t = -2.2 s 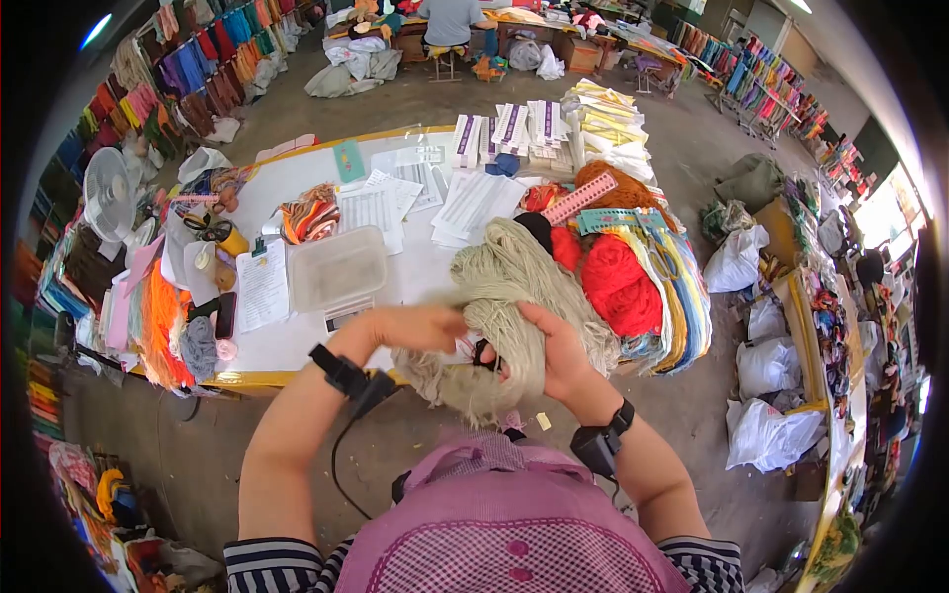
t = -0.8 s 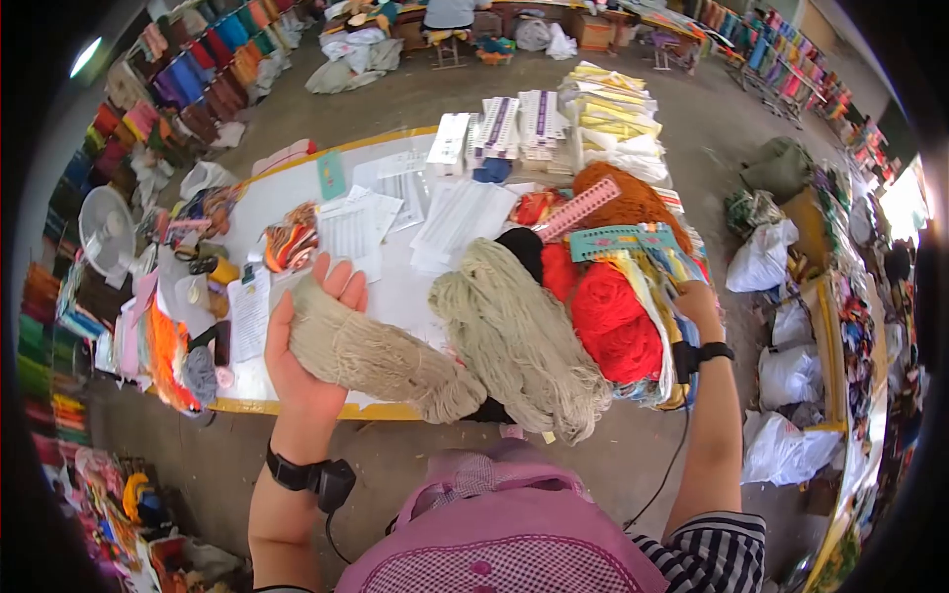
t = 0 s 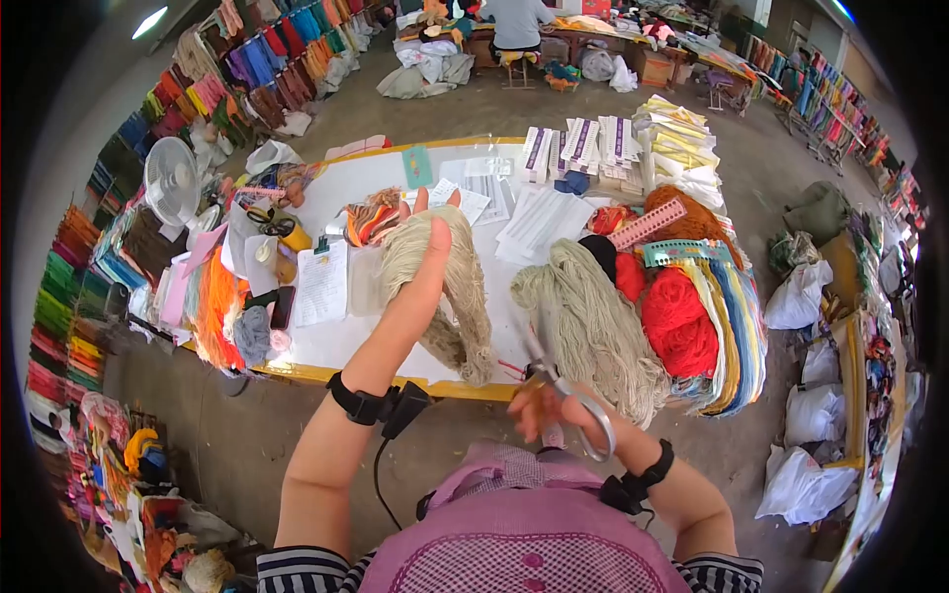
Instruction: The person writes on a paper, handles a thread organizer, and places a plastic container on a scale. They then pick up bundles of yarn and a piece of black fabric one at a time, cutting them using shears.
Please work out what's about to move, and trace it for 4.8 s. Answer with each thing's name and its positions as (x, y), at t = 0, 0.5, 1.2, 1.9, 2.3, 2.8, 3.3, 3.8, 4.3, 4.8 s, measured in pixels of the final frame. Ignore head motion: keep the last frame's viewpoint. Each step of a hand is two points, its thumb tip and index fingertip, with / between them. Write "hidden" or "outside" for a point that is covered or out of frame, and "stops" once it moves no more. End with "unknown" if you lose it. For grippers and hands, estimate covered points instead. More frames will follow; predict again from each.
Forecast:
beige yarn hank: (445, 274) (434, 306) (437, 321) (431, 335) (449, 372) (522, 337) (425, 299) (433, 326) (444, 346) (403, 333)
large shears with gold and silver handles: (555, 382) (493, 354) (505, 360) (497, 354) (486, 313) (585, 275) (569, 363) (527, 382) (528, 280) (611, 278)
left hand: (443, 221)/(454, 194) (423, 292)/(459, 262) (457, 312)/(480, 316) (451, 323)/(469, 322) (462, 347)/(474, 381) (500, 387)/(513, 350) (359, 266)/(397, 228) (374, 281)/(411, 247) (484, 386)/(453, 294) (323, 349)/(320, 284)
right hand: (570, 401)/(520, 403) (526, 351)/(445, 385) (503, 370)/(493, 411) (508, 349)/(497, 398) (509, 320)/(450, 339) (598, 353)/(533, 283) (553, 395)/(559, 386) (522, 426)/(538, 421) (480, 356)/(493, 295) (581, 354)/(592, 314)

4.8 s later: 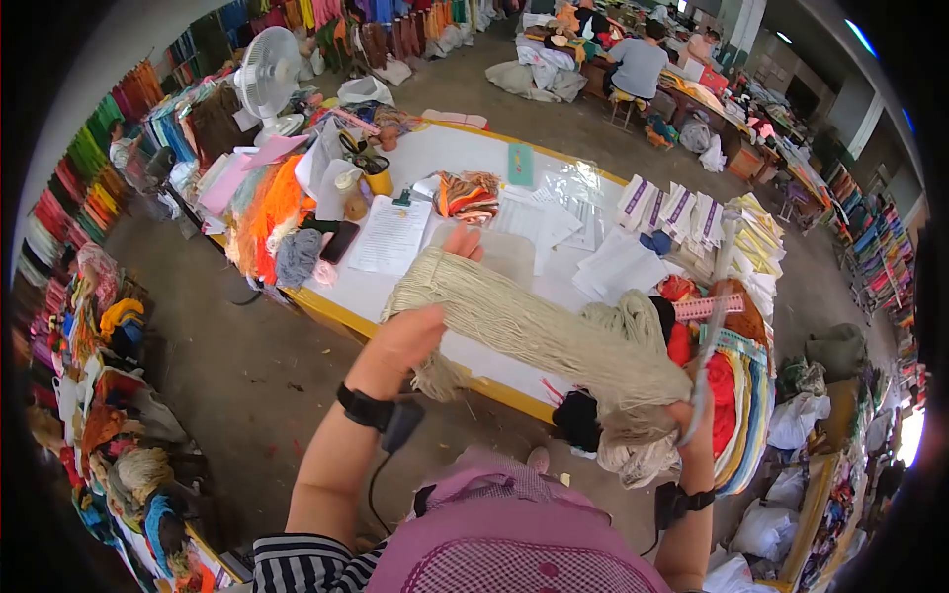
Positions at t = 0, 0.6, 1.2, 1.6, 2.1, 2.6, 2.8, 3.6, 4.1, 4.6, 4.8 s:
beige yarn hank: (534, 329) (475, 324) (490, 338) (414, 329) (436, 355) (421, 340) (436, 349) (421, 323) (293, 263) (352, 257) (367, 254)
large shears with gold and silver handles: (709, 348) (562, 390) (604, 335) (519, 352) (560, 338) (541, 370) (549, 367) (509, 339) (497, 264) (526, 269) (528, 270)
left hand: (470, 319)/(470, 247) (538, 350)/(543, 270) (542, 366)/(565, 349) (347, 252)/(440, 193) (473, 371)/(482, 335) (450, 298)/(467, 311) (455, 294)/(476, 305) (426, 267)/(440, 275) (300, 169)/(322, 181) (399, 193)/(403, 201) (413, 188)/(419, 195)
right hand: (665, 402)/(679, 372) (603, 430)/(557, 436) (563, 391)/(574, 368) (506, 397)/(515, 362) (513, 388)/(520, 358) (556, 401)/(560, 407) (569, 393)/(568, 406) (522, 363)/(527, 369) (497, 282)/(502, 290) (518, 282)/(518, 292) (520, 283)/(520, 293)

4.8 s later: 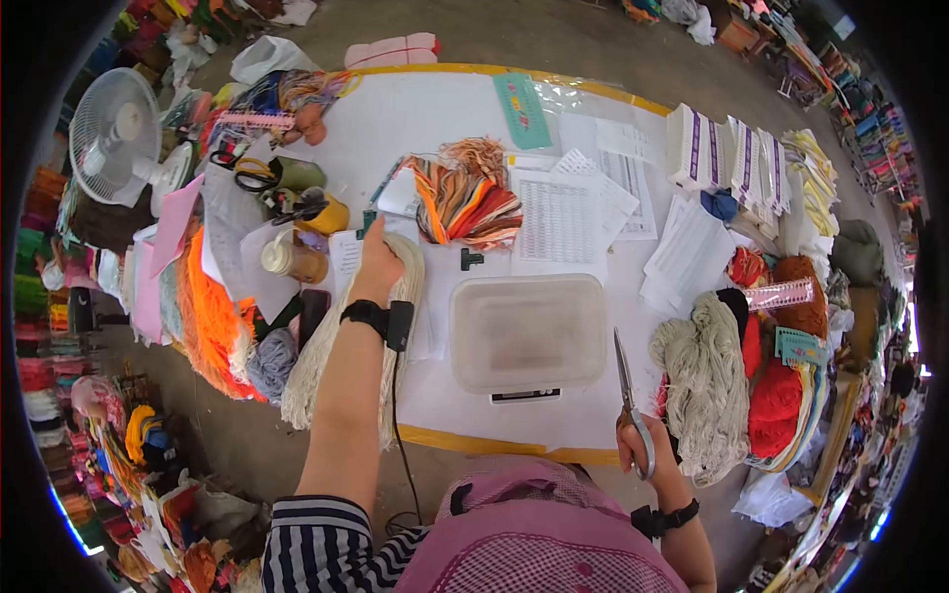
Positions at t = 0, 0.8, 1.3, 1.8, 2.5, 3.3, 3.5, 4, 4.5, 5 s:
beige yarn hank: (704, 382) (704, 382) (701, 374) (838, 456) (768, 524) (668, 559) (660, 587) (630, 576) (679, 582) (634, 543)
large shears with gold and silver handles: (629, 403) (635, 339) (644, 351) stops
left hand: (382, 222)/(395, 225) (427, 331)/(434, 326) (553, 435)/(553, 424) (698, 510)/(703, 495) (660, 584)/(681, 551) unknown
right hand: (622, 430)/(622, 439) (630, 363)/(636, 355) (731, 359)/(738, 345) (865, 499)/(875, 476) unknown

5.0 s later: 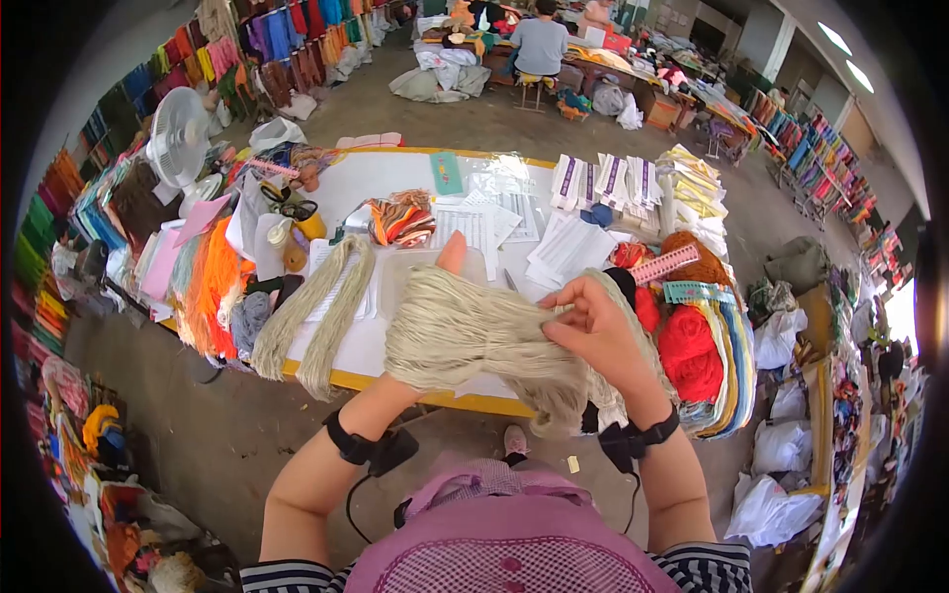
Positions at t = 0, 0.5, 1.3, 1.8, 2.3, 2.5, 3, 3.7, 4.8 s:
beige yarn hank: (482, 334) (477, 365) (450, 314) (432, 311) (422, 327) (422, 341) (461, 324) (408, 281) (437, 337)
large shears with gold and silver handles: (510, 282) (510, 282) (518, 297) (528, 305) (505, 358) (496, 361) (553, 268) (527, 346) (490, 374)
left hand: (499, 320)/(464, 242) (447, 384)/(462, 366) (393, 283)/(430, 271) (370, 276)/(423, 259) (360, 281)/(434, 263) (364, 288)/(436, 271) (490, 360)/(468, 294) (399, 245)/(432, 219) (442, 335)/(457, 334)
right hand: (546, 338)/(546, 296) (503, 309)/(465, 319) (521, 322)/(529, 311) (531, 333)/(520, 340) (541, 382)/(516, 408) (517, 397)/(509, 403) (515, 325)/(518, 270) (554, 371)/(506, 385) (504, 386)/(477, 422)

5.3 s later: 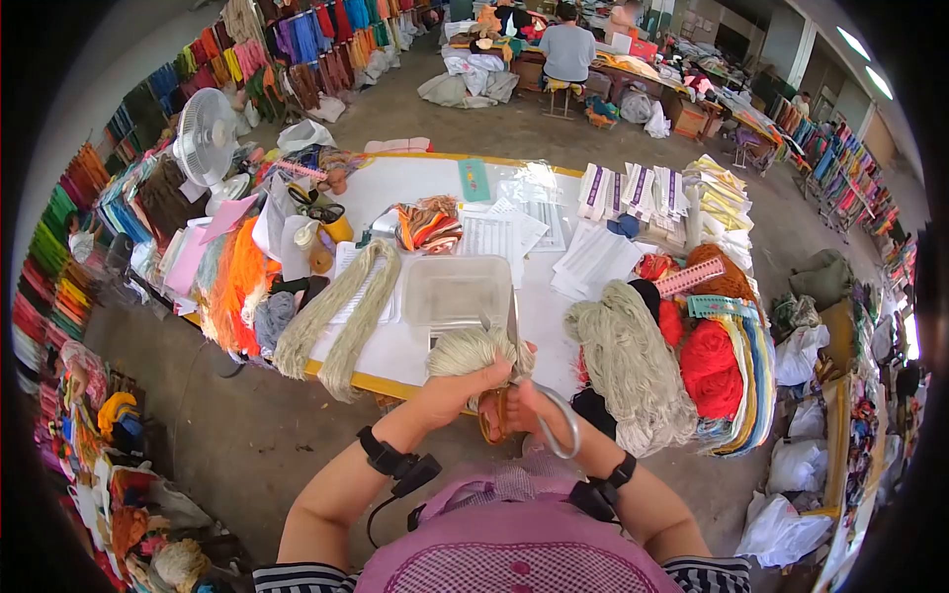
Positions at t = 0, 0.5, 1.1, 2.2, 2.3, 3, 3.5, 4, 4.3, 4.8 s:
beige yarn hank: (474, 356) (481, 349) (512, 369) (480, 335) (480, 339) (519, 346) (569, 330) (449, 344) (436, 348) (394, 358)
large shears with gold and silver handles: (520, 382) (522, 384) (531, 305) (546, 398) (545, 399) (578, 324) (741, 306) (601, 352) (538, 372) (515, 310)
left hand: (499, 357)/(518, 347) (509, 342)/(509, 354) (545, 373)/(557, 400) (523, 348)/(499, 264) (527, 351)/(504, 267) (575, 385)/(577, 316) (498, 358)/(469, 289) (502, 327)/(504, 294) (486, 326)/(488, 292) (424, 325)/(412, 301)
right hand: (527, 378)/(495, 418) (535, 370)/(505, 415) (536, 313)/(491, 341) (567, 425)/(556, 438) (566, 426)/(557, 440) (538, 378)/(557, 325) (705, 327)/(700, 298) (607, 364)/(589, 365) (570, 382)/(556, 405) (537, 324)/(539, 357)

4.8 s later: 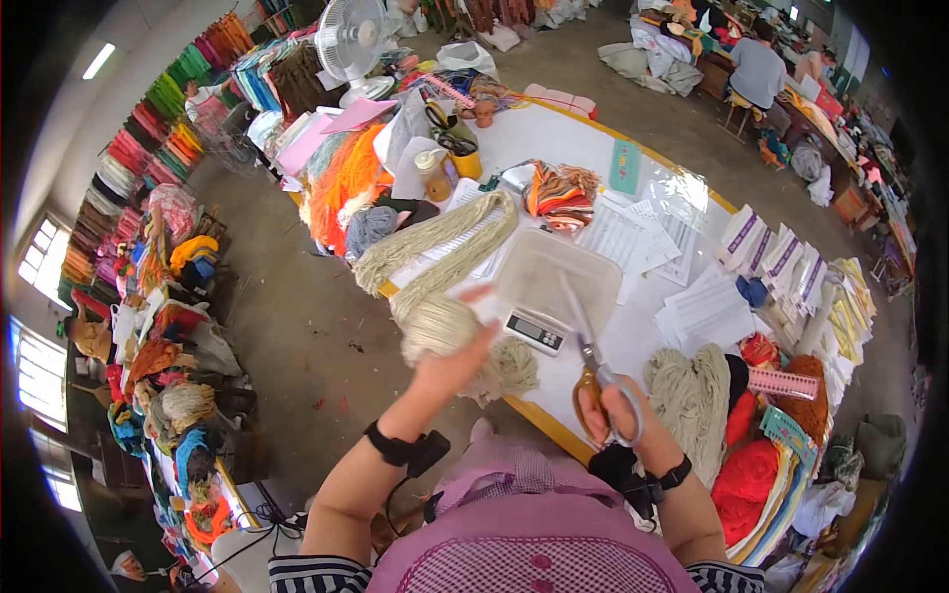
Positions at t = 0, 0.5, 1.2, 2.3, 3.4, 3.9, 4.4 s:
beige yarn hank: (452, 338) (440, 240) (450, 271) stops
beige yarn hank: (692, 403) (692, 403) (692, 403) (811, 447) (731, 429) (716, 391) (651, 387)
large shears with gold and silver handles: (590, 363) (620, 331) (660, 406) (871, 427) hidden (874, 484) (787, 490)
left hand: (490, 329)/(490, 297) (402, 148)/(421, 154) (461, 204)/(471, 211) (719, 415)/(724, 417) (601, 317)/(631, 313) (537, 235)/(514, 210) (630, 335)/(661, 338)
right hand: (600, 395)/(586, 420) (625, 333)/(604, 359) (642, 405)/(645, 421) (853, 448)/(851, 407) (873, 480)/(875, 460) (847, 503)/(848, 461) (738, 496)/(771, 469)

